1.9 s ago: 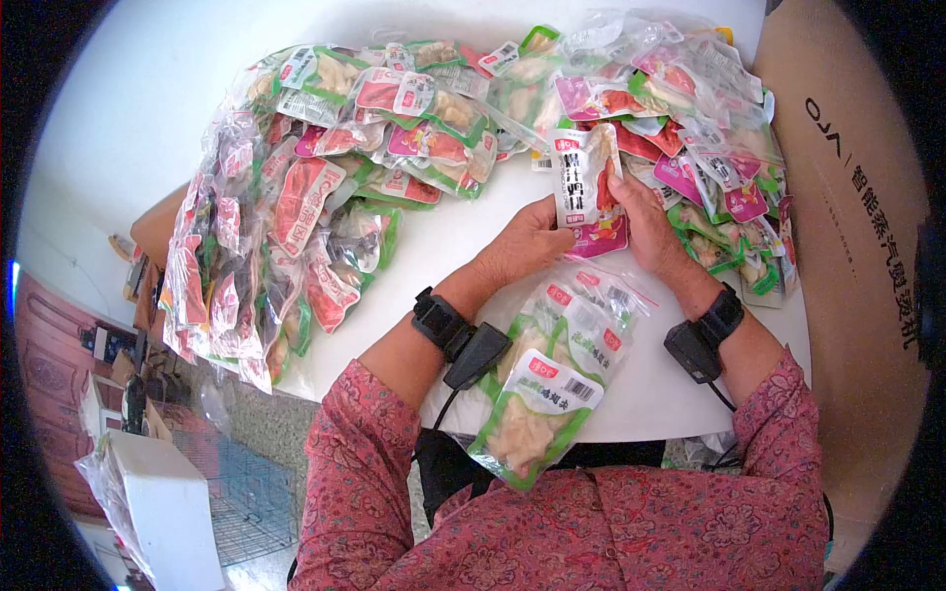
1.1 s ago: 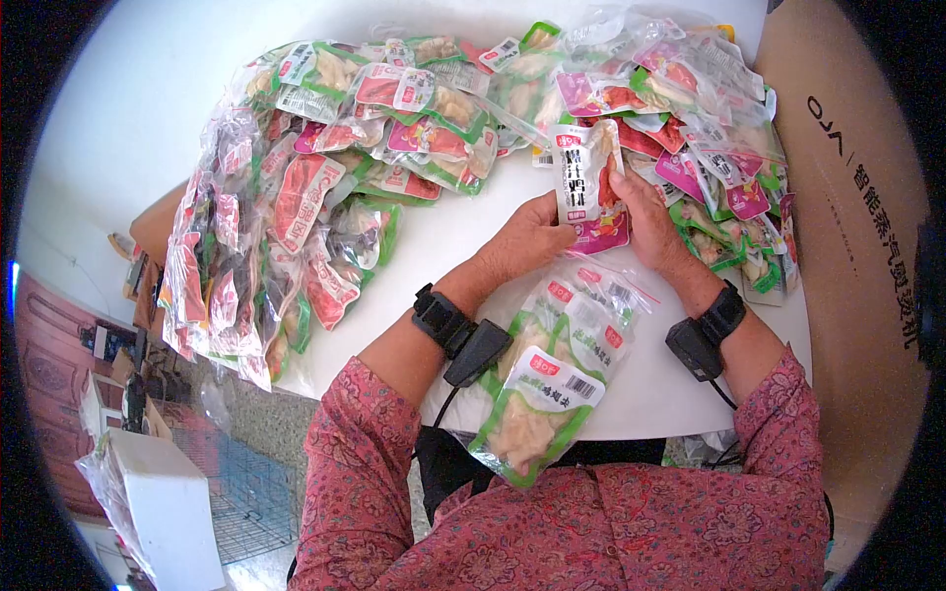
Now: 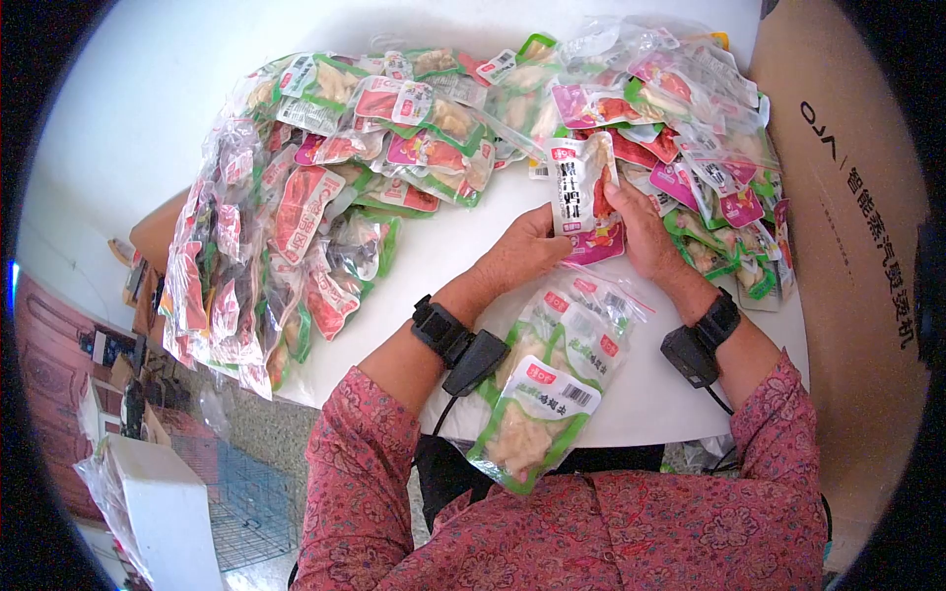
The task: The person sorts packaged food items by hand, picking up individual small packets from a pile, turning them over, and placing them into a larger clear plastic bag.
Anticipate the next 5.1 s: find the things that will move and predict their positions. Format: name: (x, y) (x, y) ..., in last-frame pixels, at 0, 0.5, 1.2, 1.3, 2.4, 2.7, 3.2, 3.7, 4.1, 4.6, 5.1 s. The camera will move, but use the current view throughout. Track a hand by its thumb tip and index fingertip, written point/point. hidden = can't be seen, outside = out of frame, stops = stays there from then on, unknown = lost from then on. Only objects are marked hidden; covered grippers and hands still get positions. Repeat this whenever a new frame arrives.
clear zip bag with green snack packets: (550, 378) (546, 375) (548, 373) (548, 375) (545, 362) stops
pink and white snack packet: (588, 197) (584, 205) (584, 204) (585, 203) (555, 171) (561, 167) (579, 179) (575, 171) (571, 167) stops
left hand: (569, 248)/(588, 222) (569, 214)/(576, 204) (560, 211)/(573, 208) (564, 216)/(574, 203) (545, 188)/(552, 195) (536, 184)/(538, 192) (548, 189)/(563, 196) (529, 177)/(557, 186) (524, 179)/(553, 178) (522, 177)/(549, 172) unknown
right hand: (613, 183)/(586, 181) (610, 193)/(593, 198) (609, 192)/(598, 192) (607, 192)/(596, 194) (620, 178)/(593, 178) (618, 181)/(606, 180) (635, 171)/(620, 172) (622, 176)/(607, 188) (622, 178)/(607, 188) (616, 186)/(608, 192) (617, 186)/(607, 193)

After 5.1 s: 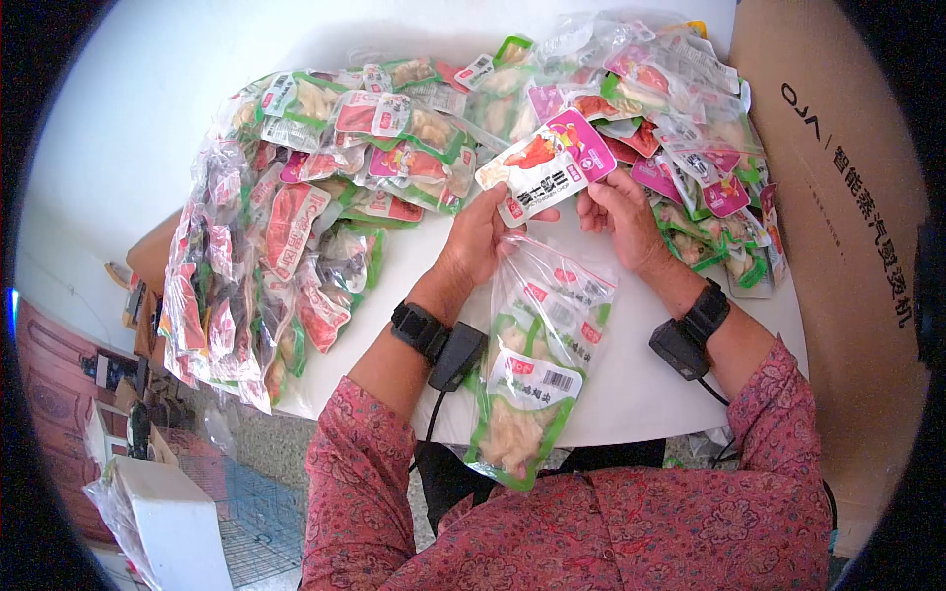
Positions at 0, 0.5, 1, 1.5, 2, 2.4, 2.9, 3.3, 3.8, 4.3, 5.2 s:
clear zip bag with green snack packets: (533, 361) (533, 360) (534, 350) (536, 361) (516, 345) (509, 343) (511, 377) (548, 402) (528, 367) (529, 318) (513, 313)
pink and white snack packet: (545, 167) (547, 165) (547, 159) (571, 195) (585, 189) (557, 248) (509, 315) (495, 415) (498, 331) hidden hidden
right hand: (596, 184)/(587, 192) (597, 183)/(587, 188) (617, 157)/(584, 173) (602, 176)/(576, 172) (601, 171)/(600, 140) (573, 192)/(560, 164) (550, 269)/(520, 265) (539, 357)/(530, 342) (529, 262)/(526, 276) (554, 239)/(548, 248) (561, 229)/(558, 233)

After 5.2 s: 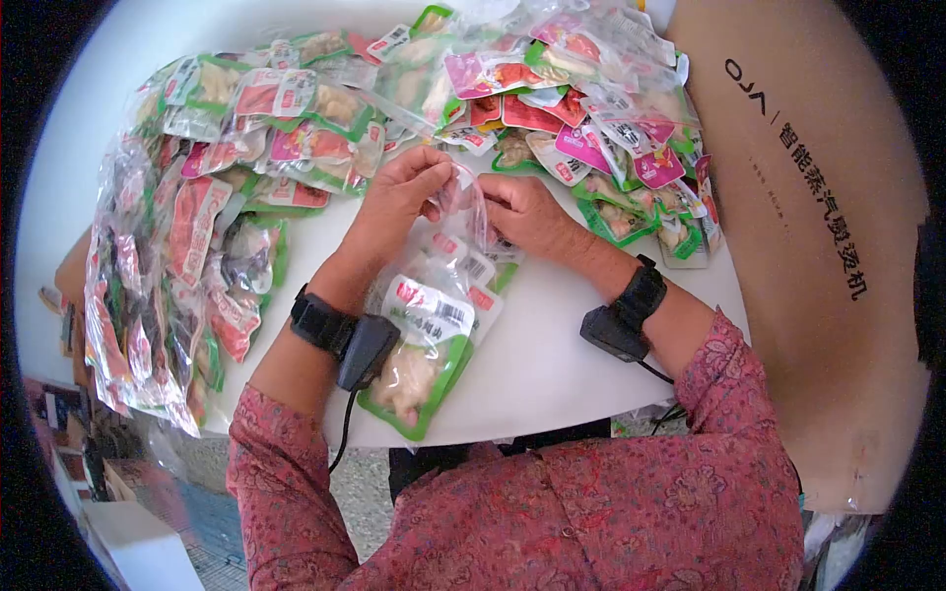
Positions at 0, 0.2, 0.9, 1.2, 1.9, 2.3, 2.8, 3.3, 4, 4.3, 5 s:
clear zip bag with green snack packets: (432, 300) (432, 304) (435, 321) (433, 325) (436, 340) (436, 347) (443, 347) (446, 341) (450, 340) (442, 341) (438, 346)
pink and white snack packet: hidden hidden hidden hidden (343, 294) (343, 283) (355, 277) (351, 287) (349, 286) stops
pink and white snack packet: (708, 210) (708, 210) (702, 180) (720, 204) (447, 169) (505, 220) (510, 229) (500, 239) (506, 243) stops
left hand: (447, 164)/(453, 171) (452, 174)/(457, 180) (441, 168)/(464, 187) (456, 186)/(469, 197) (453, 178)/(483, 181) (495, 200)/(506, 215) (493, 201)/(503, 212) (466, 194)/(486, 211) (474, 190)/(489, 188) (462, 185)/(487, 196) (463, 185)/(487, 196)
right hand: (478, 205)/(475, 209) (484, 209)/(478, 210) (704, 215)/(710, 187) (736, 229)/(736, 210) (470, 219)/(465, 182) (517, 156)/(499, 149) (536, 157)/(510, 171) (530, 162)/(509, 176) (529, 163)/(507, 182) (521, 167)/(499, 180) (518, 167)/(496, 185)

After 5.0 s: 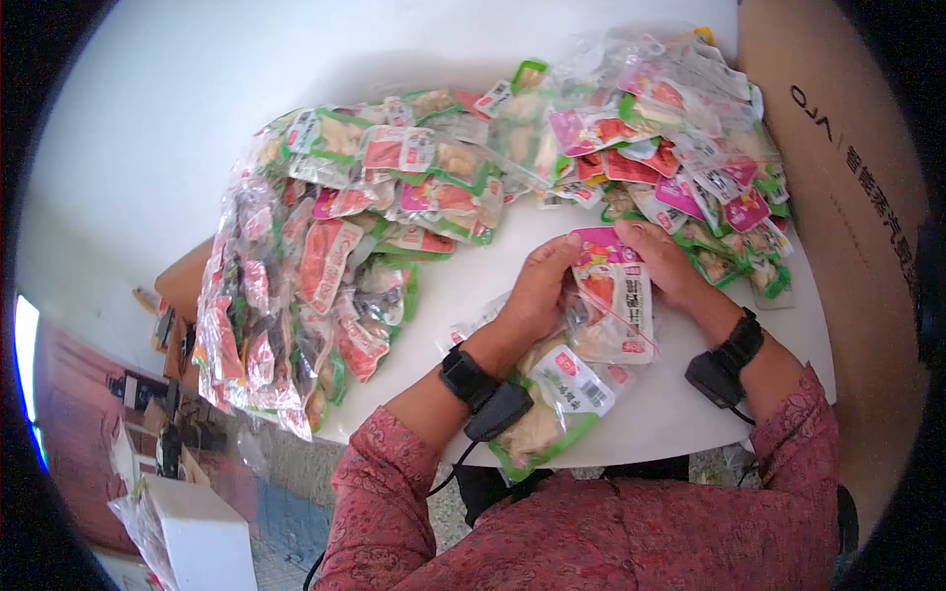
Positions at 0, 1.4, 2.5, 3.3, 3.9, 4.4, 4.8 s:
pink and white snack packet: (610, 294) (620, 290) (617, 264) (616, 258) (622, 252) stops
left hand: (575, 238)/(596, 247) (603, 271)/(610, 273) (603, 281)/(609, 264) (607, 279)/(615, 276) (611, 276)/(612, 282) (605, 267)/(610, 274) (604, 265)/(610, 265)
right hand: (622, 221)/(603, 236) (629, 216)/(616, 230) (632, 212)/(605, 223) (630, 211)/(612, 224) (638, 206)/(622, 215) (633, 210)/(615, 222) (633, 213)/(617, 229)

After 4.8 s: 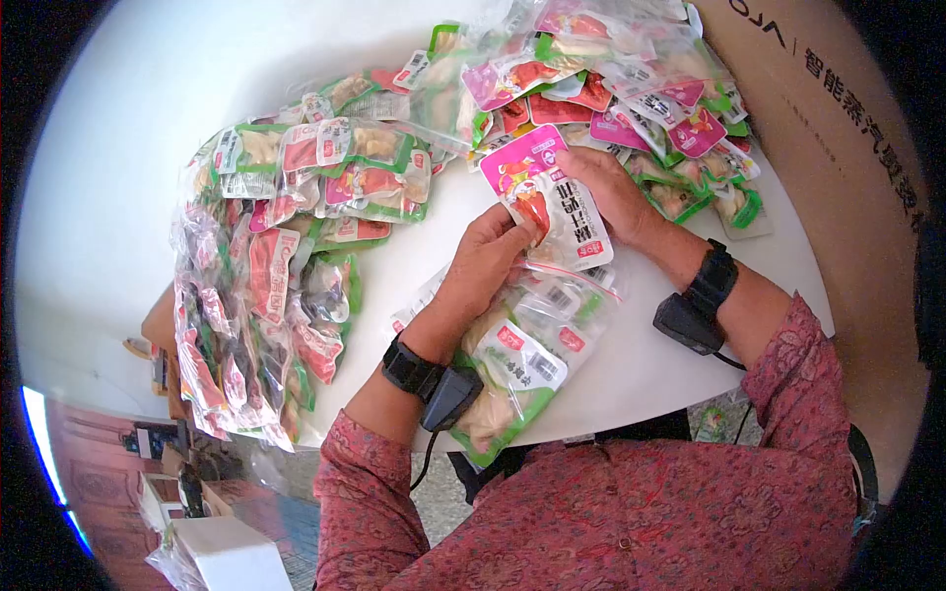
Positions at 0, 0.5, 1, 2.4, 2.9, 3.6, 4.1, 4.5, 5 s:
pink and white snack packet: (420, 303) (420, 302) (421, 303) (416, 306) (415, 304) (414, 306) (416, 303) (413, 305) (416, 323)
pink and white snack packet: (547, 199) (550, 203) (550, 205) (551, 204) (534, 187) (530, 191) (533, 152) (554, 157) (564, 188)
left hand: (535, 219)/(544, 218) (535, 226)/(544, 224) (538, 225)/(546, 222) (550, 231)/(552, 212) (535, 221)/(537, 196) (536, 211)/(539, 197) (526, 211)/(518, 180) (514, 207)/(513, 185) (523, 221)/(524, 213)
right hand: (561, 156)/(548, 177) (566, 147)/(549, 168) (564, 149)/(550, 169) (567, 148)/(551, 165) (555, 160)/(536, 167) (554, 158)/(541, 158) (548, 174)/(536, 158) (565, 150)/(538, 152) (575, 139)/(559, 137)

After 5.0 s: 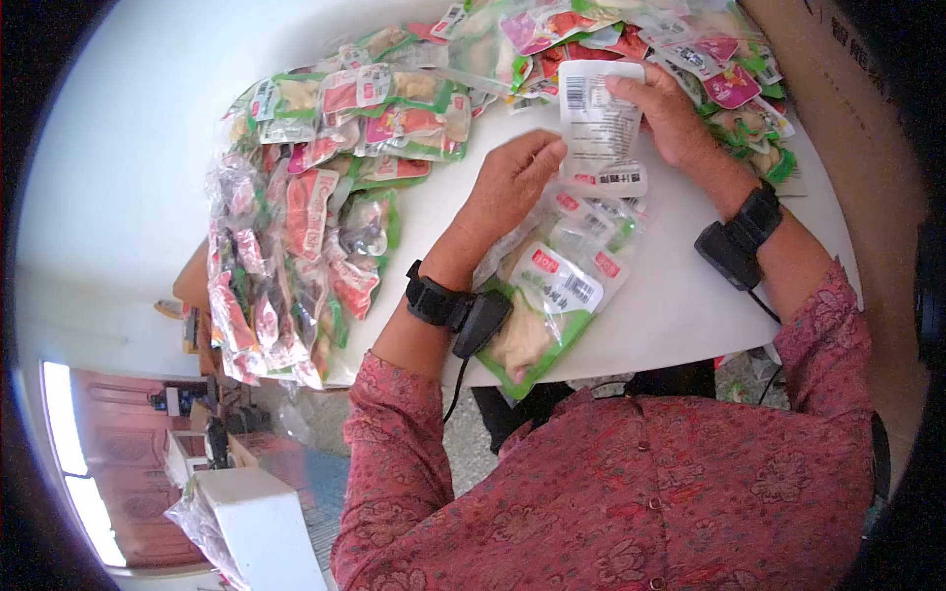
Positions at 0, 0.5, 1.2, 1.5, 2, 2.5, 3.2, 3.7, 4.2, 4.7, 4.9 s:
clear zip bag with green snack packets: (544, 281) (517, 276) (517, 275) (508, 280) (509, 248) (530, 244) (531, 253) (524, 260) (544, 287) (549, 277) (549, 272)
pink and white snack packet: (603, 129) (549, 164) (489, 233) (466, 259) (463, 245) (487, 272) (494, 272) (497, 276) (514, 288) stops
pink and white snack packet: (550, 25) (550, 25) (550, 25) (550, 25) (550, 25) (550, 25) (550, 25) (549, 37) (549, 125) (530, 114) (522, 110)
left hand: (562, 155)/(563, 150) (528, 151)/(525, 148) (541, 103)/(550, 104) (526, 113)/(536, 120) (484, 76)/(501, 85) (496, 128)/(507, 135) (473, 125)/(510, 128) (483, 131)/(509, 133) (514, 149)/(532, 135) (508, 140)/(510, 129) (509, 142)/(514, 129)
right hand: (613, 82)/(598, 81) (584, 113)/(562, 98) (557, 126)/(509, 177) (538, 211)/(537, 224) (559, 126)/(535, 160) (561, 137)/(553, 146) (574, 72)/(562, 57) (568, 41)/(540, 18) (537, 117)/(530, 102) (573, 122)/(566, 116) (584, 96)/(568, 89)

